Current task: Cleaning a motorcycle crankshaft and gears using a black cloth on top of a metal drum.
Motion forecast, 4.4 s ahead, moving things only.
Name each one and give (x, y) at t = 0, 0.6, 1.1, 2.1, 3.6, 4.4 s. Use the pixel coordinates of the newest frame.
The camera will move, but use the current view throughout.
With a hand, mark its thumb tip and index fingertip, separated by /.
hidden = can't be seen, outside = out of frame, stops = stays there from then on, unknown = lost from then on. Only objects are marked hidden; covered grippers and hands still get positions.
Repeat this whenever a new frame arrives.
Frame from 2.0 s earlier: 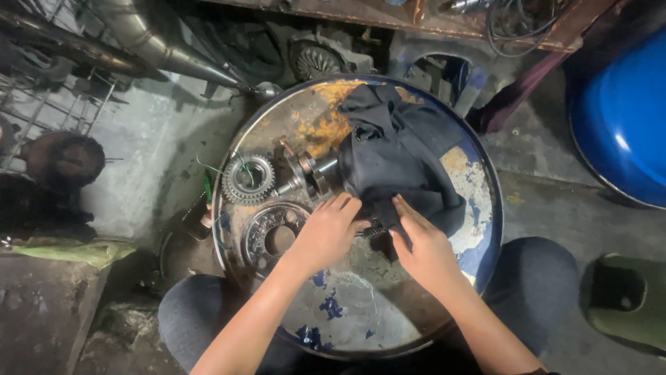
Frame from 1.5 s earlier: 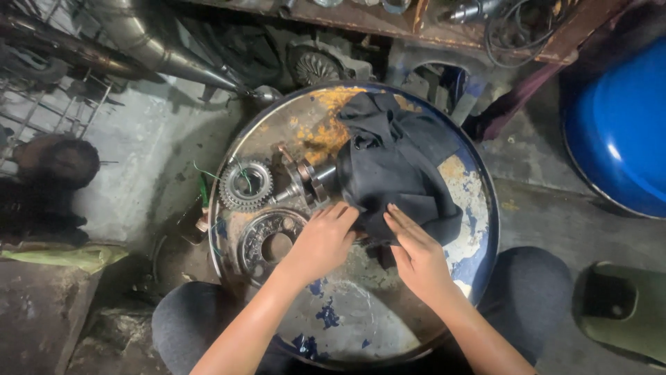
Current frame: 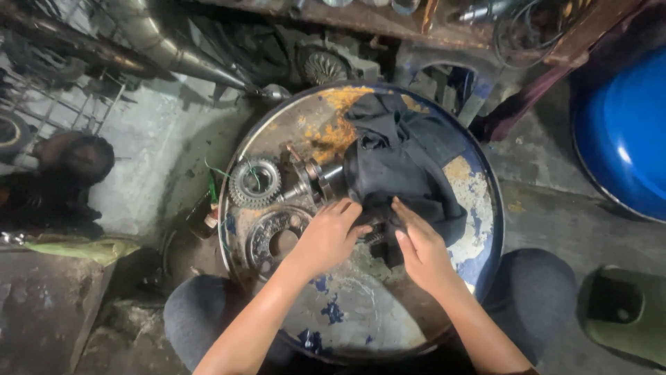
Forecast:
right hand: (398, 230)/(393, 205) (397, 229)/(393, 206) (399, 232)/(394, 208) (393, 238)/(390, 212) (391, 242)/(382, 214) (400, 236)/(393, 210)

